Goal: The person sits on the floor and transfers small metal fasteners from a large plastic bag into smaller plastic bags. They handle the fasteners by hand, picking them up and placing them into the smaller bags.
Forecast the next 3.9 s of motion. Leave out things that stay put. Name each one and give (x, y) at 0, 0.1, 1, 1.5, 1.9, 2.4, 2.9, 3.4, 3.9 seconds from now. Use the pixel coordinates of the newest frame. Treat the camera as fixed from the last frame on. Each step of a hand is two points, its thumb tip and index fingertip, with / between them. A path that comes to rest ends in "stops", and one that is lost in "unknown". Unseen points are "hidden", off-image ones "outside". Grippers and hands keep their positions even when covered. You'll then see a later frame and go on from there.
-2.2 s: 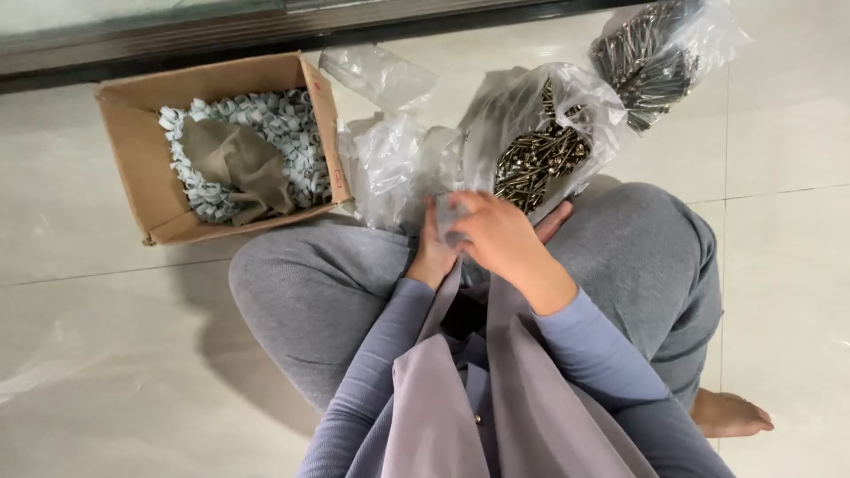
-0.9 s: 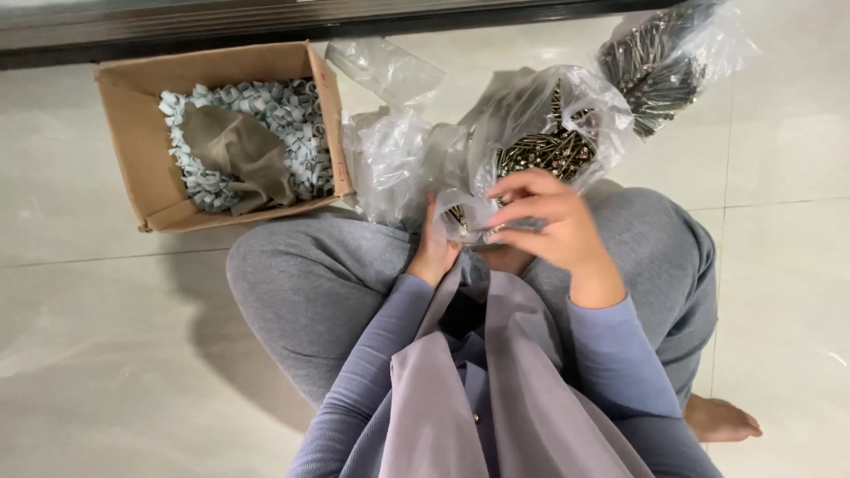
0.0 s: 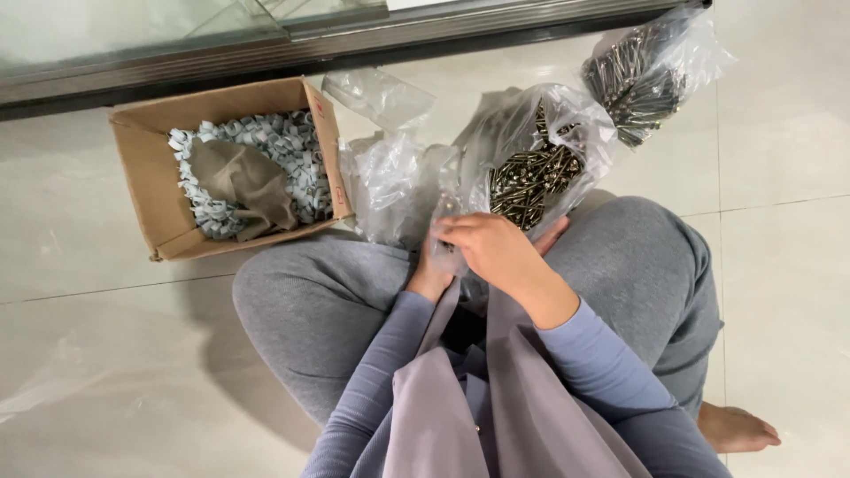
right hand: (458, 237)/(440, 241) (466, 236)/(450, 241) (554, 157)/(549, 151) (473, 243)/(472, 236) (452, 257)/(445, 242) (534, 169)/(531, 155) (533, 157)/(529, 155) (455, 261)/(454, 265) (489, 219)/(473, 224)

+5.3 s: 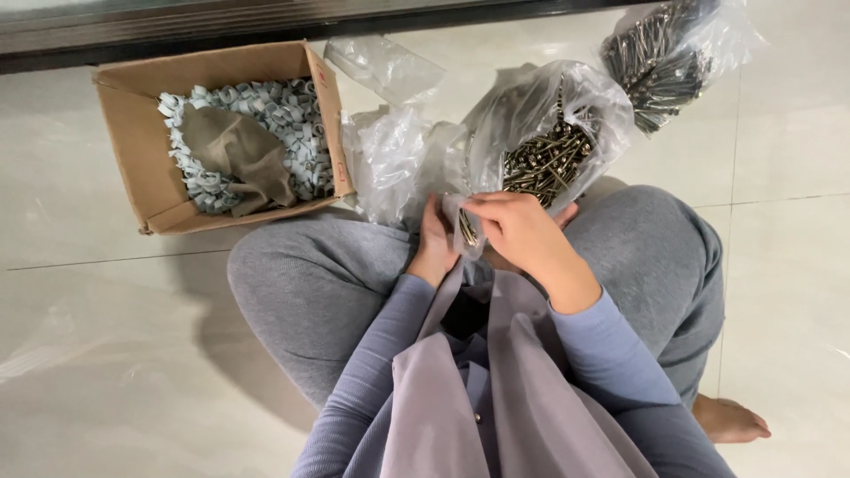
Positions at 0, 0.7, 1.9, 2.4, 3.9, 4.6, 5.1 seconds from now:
right hand: (484, 214)/(459, 209) (564, 139)/(561, 129) (475, 238)/(466, 226) (514, 156)/(522, 153) (530, 147)/(522, 138) (529, 160)/(527, 149) (465, 230)/(470, 218)

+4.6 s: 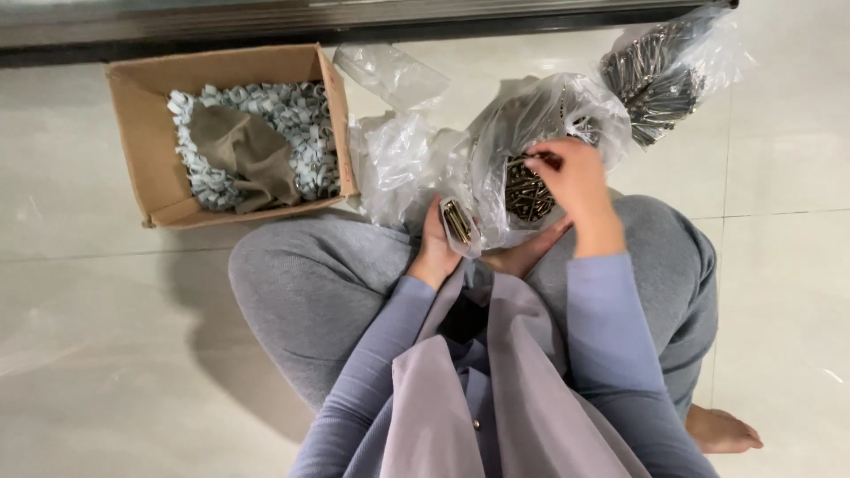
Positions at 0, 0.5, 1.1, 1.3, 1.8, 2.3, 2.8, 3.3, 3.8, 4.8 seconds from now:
right hand: (529, 165)/(527, 154) (467, 229)/(472, 217) (525, 165)/(526, 155) (532, 169)/(532, 162) (531, 183)/(534, 174) (502, 220)/(500, 220) (564, 179)/(560, 179) (496, 226)/(488, 227) (507, 203)/(501, 196) (552, 172)/(556, 158)

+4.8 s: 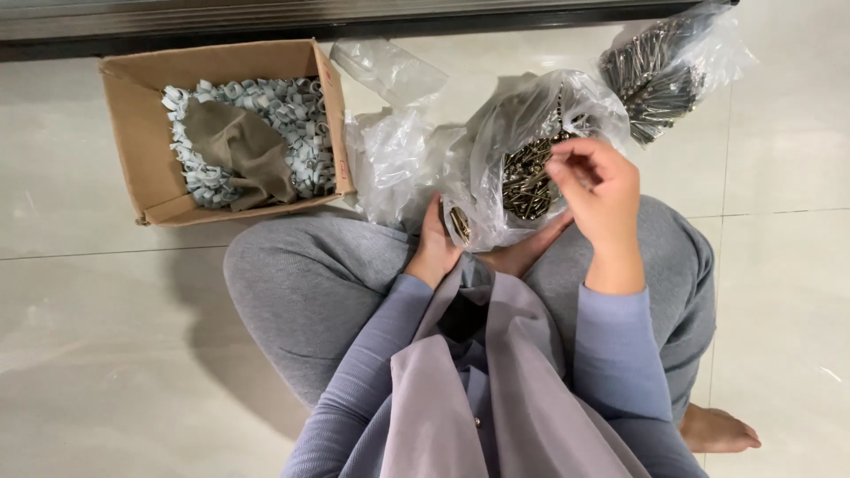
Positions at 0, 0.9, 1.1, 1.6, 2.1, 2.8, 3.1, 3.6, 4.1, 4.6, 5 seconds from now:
right hand: (551, 165)/(555, 151) (457, 213)/(452, 223) (460, 215)/(455, 226) (551, 151)/(549, 131) (531, 163)/(541, 155) (473, 212)/(469, 201) (471, 206)/(465, 204) (550, 139)/(549, 130) (543, 156)/(543, 151) (534, 163)/(540, 157) (549, 142)/(545, 140)

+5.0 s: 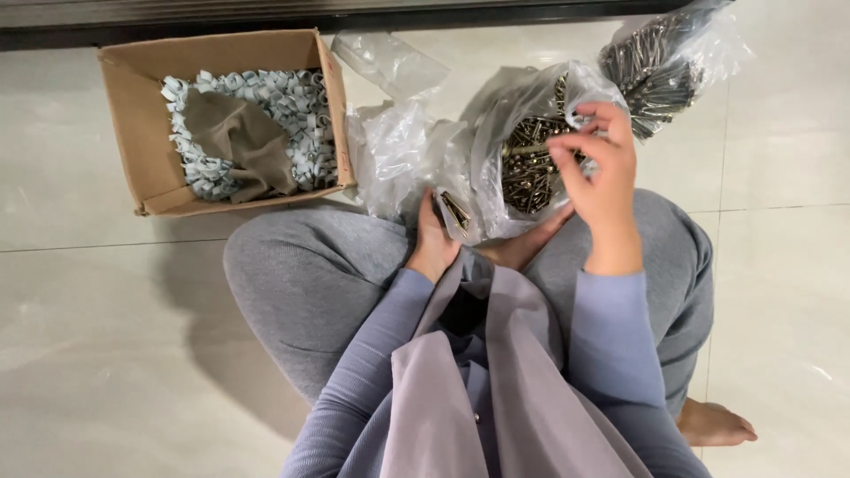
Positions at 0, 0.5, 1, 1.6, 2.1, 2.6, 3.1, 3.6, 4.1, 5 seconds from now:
left hand: (428, 184)/(450, 179) (430, 190)/(451, 192) (415, 186)/(441, 208) (432, 188)/(458, 187) (439, 193)/(455, 195) (437, 196)/(459, 195) (441, 186)/(458, 194) (439, 185)/(453, 192) (442, 184)/(459, 195) (444, 187)/(460, 200)
right hand: (552, 138)/(549, 136) (466, 216)/(465, 210) (462, 206)/(456, 200) (455, 219)/(465, 226) (481, 220)/(478, 218) (477, 220)/(473, 214) (497, 190)/(496, 195) (519, 157)/(514, 149) (504, 222)/(500, 212) (524, 185)/(520, 173)

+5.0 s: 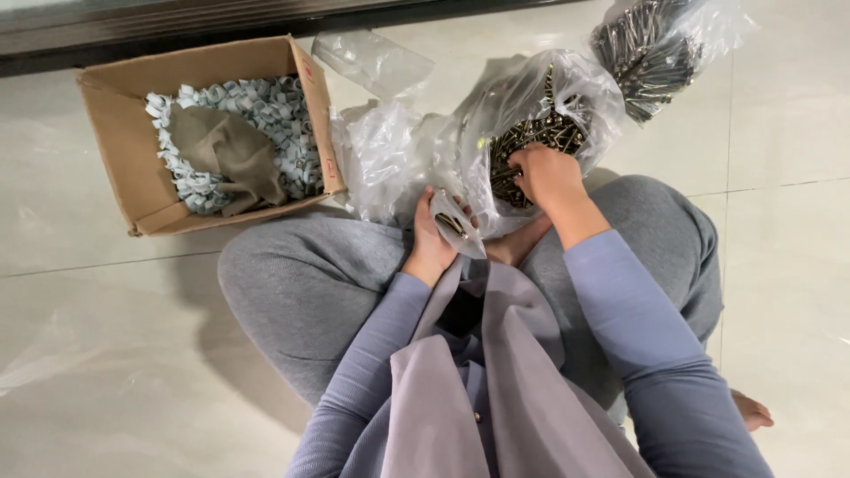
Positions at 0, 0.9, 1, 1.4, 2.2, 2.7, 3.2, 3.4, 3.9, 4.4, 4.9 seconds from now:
right hand: (520, 179)/(514, 167) (455, 247)/(448, 239) (477, 218)/(472, 218) (536, 166)/(535, 158) (459, 228)/(461, 221) (494, 177)/(495, 179) (533, 149)/(531, 145) (523, 154)/(520, 146) (458, 208)/(459, 219) (510, 167)/(500, 170) (523, 164)/(517, 155)

